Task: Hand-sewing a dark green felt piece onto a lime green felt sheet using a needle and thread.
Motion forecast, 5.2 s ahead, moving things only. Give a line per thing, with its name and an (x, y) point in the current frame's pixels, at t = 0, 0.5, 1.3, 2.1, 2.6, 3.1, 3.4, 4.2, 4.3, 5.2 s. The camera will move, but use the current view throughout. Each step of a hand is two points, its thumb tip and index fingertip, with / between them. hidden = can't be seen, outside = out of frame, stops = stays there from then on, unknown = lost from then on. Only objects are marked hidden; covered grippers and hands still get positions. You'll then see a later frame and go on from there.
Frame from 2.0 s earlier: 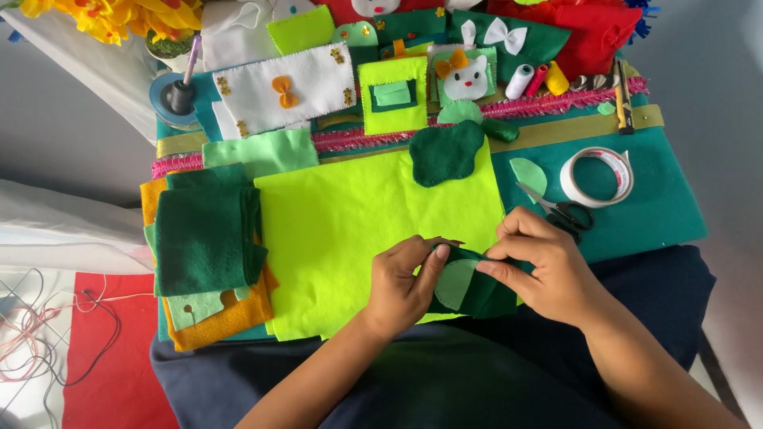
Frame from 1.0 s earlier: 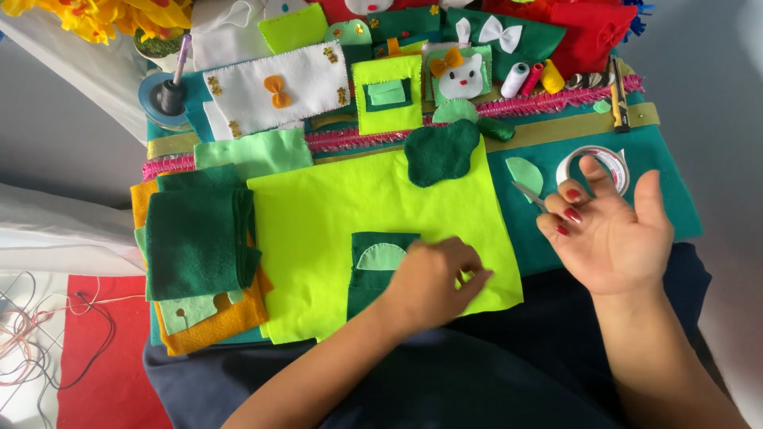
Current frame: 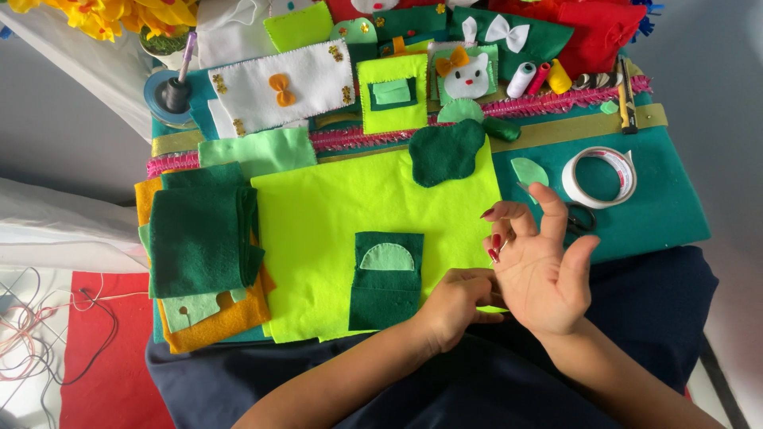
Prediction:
dark green thread spool: (502, 129) (502, 129) (502, 129) (502, 129) (502, 129) (502, 129) (476, 112) (495, 141) (499, 140) (500, 144)
sewing needle: hidden (484, 256) (477, 262) (473, 268) (454, 252) (465, 249) (469, 250) (479, 253) (481, 259) (488, 259)
length of green thread: hidden hidden hidden hidden hidden (492, 135) (501, 153) hidden hidden (498, 242)
left hand: (487, 295)/(509, 294) (486, 268)/(476, 292) (476, 274)/(466, 297) (472, 273)/(451, 300) (458, 255)/(466, 275) (478, 266)/(484, 274) (483, 263)/(489, 276) (480, 266)/(491, 264) (483, 271)/(491, 268) (493, 281)/(494, 273)
right hand: (594, 241)/(532, 188) (561, 217)/(499, 185) (472, 249)/(478, 251) (481, 236)/(484, 246) (751, 120)/outside (495, 139)/(495, 140) (513, 146)/(515, 152) (713, 102)/(718, 103) outside/(753, 121) (515, 252)/(505, 242)

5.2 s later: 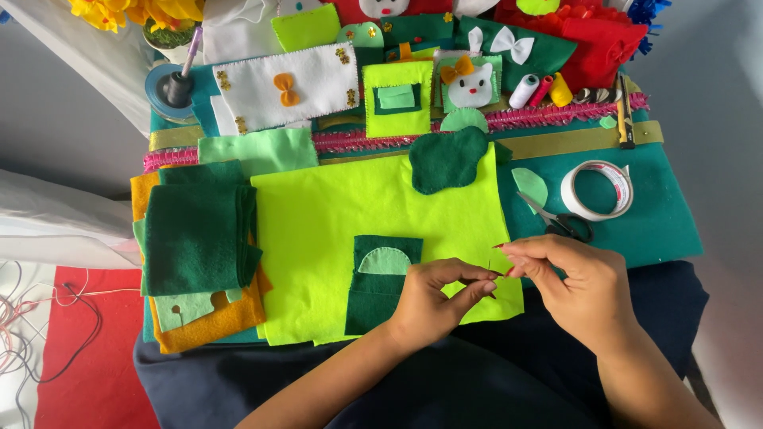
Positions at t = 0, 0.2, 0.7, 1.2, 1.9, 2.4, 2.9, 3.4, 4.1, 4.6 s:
dark green thread spool: (502, 153) (502, 153) (502, 153) (502, 153) (502, 153) (502, 153) (502, 153) (512, 166) (507, 191) (529, 148)
sewing needle: (489, 266) (488, 263) (488, 267) (487, 266) (488, 267) (488, 267) (467, 252) (452, 215) (361, 214) (332, 228)
length of green thread: (501, 249) (494, 256) (491, 266) (489, 265) (490, 264) (490, 265) (505, 239) (478, 202) (447, 205) (427, 210)
left hand: (494, 287)/(494, 280) (493, 283)/(492, 276) (491, 280)/(488, 279) (489, 279)/(484, 276) (491, 278)/(488, 276) (489, 281)/(493, 284) (460, 258)/(466, 257) (445, 216)/(447, 219) (346, 222)/(355, 217) (325, 236)/(330, 227)
right hand: (516, 259)/(508, 249) (514, 267)/(508, 260) (493, 275)/(491, 282) (492, 274)/(491, 276) (493, 272)/(488, 272) (497, 273)/(496, 272) (580, 204)/(577, 203) (524, 167)/(527, 175) (518, 190)/(518, 193) (514, 173)/(523, 175)

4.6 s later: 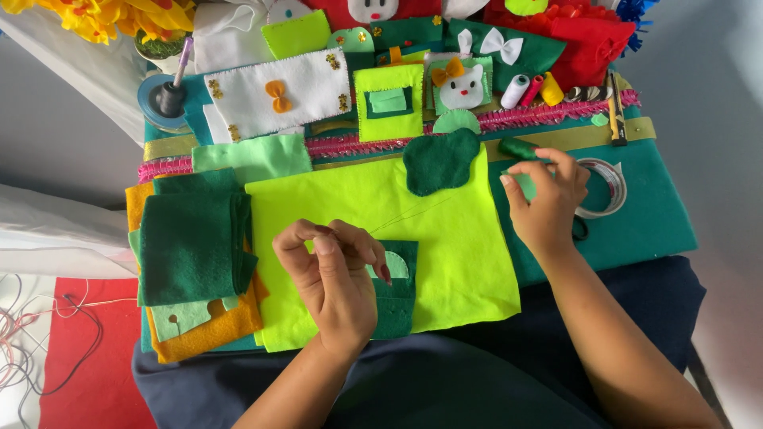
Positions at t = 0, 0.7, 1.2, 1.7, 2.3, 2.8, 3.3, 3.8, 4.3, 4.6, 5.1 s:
black-handled scissors: (577, 228) (547, 230) (536, 159) (541, 187) (546, 193) stops
dark green thread spool: (520, 149) (520, 132) stops
sewing needle: (323, 235) (315, 254) (318, 259) (306, 262) (291, 267) (197, 264) (301, 256) (360, 293) (324, 338) hidden hidden
length of green thread: (417, 214) (413, 212) (411, 217) (385, 238) (393, 231) (363, 232) (442, 236) (397, 267) (429, 299) (438, 297) (506, 288)
left hand: (315, 243)/(321, 234) (314, 260)/(315, 261) (319, 265)/(321, 266) (306, 269)/(308, 270) (293, 273)/(296, 273) (195, 265)/(207, 270) (304, 262)/(307, 268) (364, 296)/(369, 301) (325, 338)/(330, 346) (344, 347)/(352, 345) (477, 315)/(475, 223)
right hand: (506, 173)/(516, 176) (551, 249)/(564, 242) (535, 177)/(560, 153) (547, 206)/(557, 191) (442, 221)/(439, 216) (481, 202)/(478, 199) (514, 230)/(504, 231) (452, 219)/(449, 246) (510, 218)/(499, 251) (515, 233)/(508, 269) (546, 249)/(533, 294)

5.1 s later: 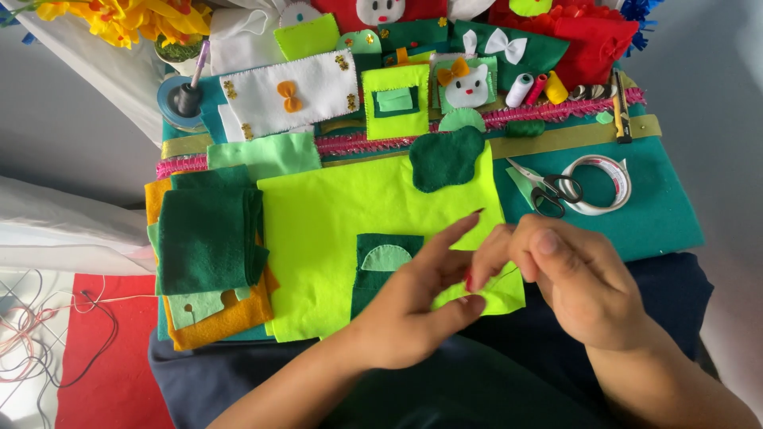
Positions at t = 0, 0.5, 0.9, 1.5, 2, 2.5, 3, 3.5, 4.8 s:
length of green thread: (505, 274) (471, 239) (478, 261) (483, 268) (473, 260) (478, 278) (486, 307) (492, 305) (513, 306)
left hand: (479, 304)/(478, 216) (466, 249)/(489, 250) (472, 267)/(484, 267) (481, 282)/(497, 279) (454, 270)/(458, 276) (477, 273)/(486, 279) (484, 312)/(491, 316) (483, 300)/(491, 301) (479, 284)/(511, 297)
right hand: (543, 236)/(532, 281) (514, 205)/(493, 169) (483, 262)/(463, 250) (490, 261)/(491, 254) (487, 255)/(490, 254) (481, 285)/(486, 275) (493, 317)/(490, 307) (499, 308)/(495, 299) (520, 307)/(506, 316)

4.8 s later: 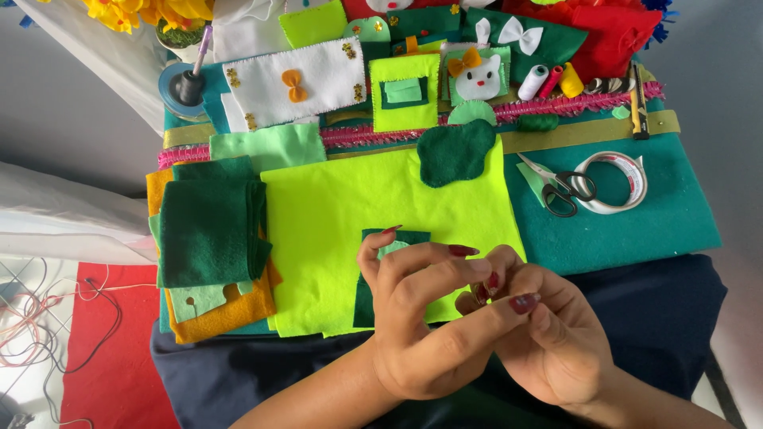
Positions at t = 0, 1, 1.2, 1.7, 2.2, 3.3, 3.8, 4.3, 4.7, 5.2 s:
length of green thread: (528, 309) (511, 261) (504, 259) (500, 263) (469, 269) (443, 278) (451, 251) (446, 264) (463, 261) (471, 268)
left hand: (493, 285)/(529, 300) (490, 262)/(507, 264) (490, 262)/(494, 264) (474, 275)/(499, 264) (460, 256)/(472, 250) (439, 239)/(450, 243) (408, 232)/(456, 217) (422, 262)/(460, 207) (454, 254)/(457, 281) (469, 259)/(481, 255)
right hand: (535, 309)/(520, 318) (515, 263)/(483, 251) (505, 263)/(479, 249) (501, 271)/(487, 268) (484, 283)/(460, 273) (447, 303)/(442, 312) (491, 263)/(486, 255) (462, 269)/(457, 264) (474, 258)/(475, 256) (477, 269)/(477, 265)

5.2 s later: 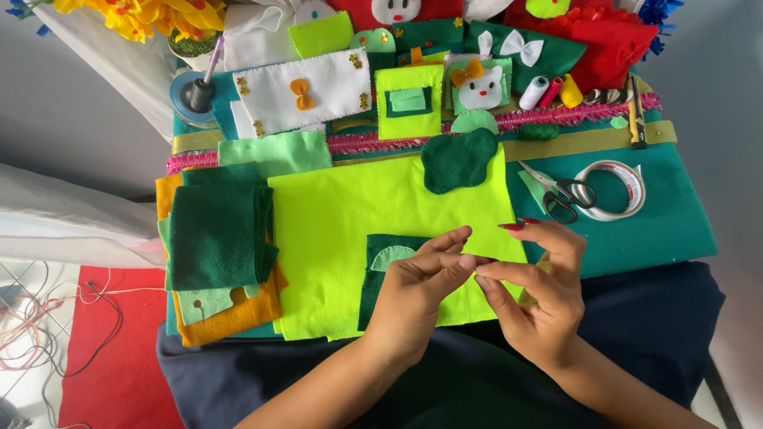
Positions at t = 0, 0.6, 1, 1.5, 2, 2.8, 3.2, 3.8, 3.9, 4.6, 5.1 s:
length of green thread: (476, 269) (489, 289) (496, 290) (500, 279) (501, 273) (454, 262) (439, 275) (488, 276) (511, 268) (485, 287) (505, 252)
left hand: (474, 261)/(485, 257) (483, 295)/(478, 300) (484, 285)/(480, 299) (482, 272)/(488, 287) (485, 272)/(502, 273) (438, 237)/(445, 245) (415, 232)/(425, 243) (470, 278)/(456, 265) (509, 305)/(492, 289) (500, 304)/(488, 319) (477, 323)/(492, 334)
right hand: (482, 271)/(482, 266) (497, 293)/(496, 285) (504, 288)/(501, 284) (512, 287)/(496, 287) (504, 275)/(484, 270) (471, 280)/(469, 291) (456, 298)/(454, 309) (537, 226)/(526, 233) (539, 223)/(529, 229) (482, 278)/(473, 293) (526, 271)/(520, 281)

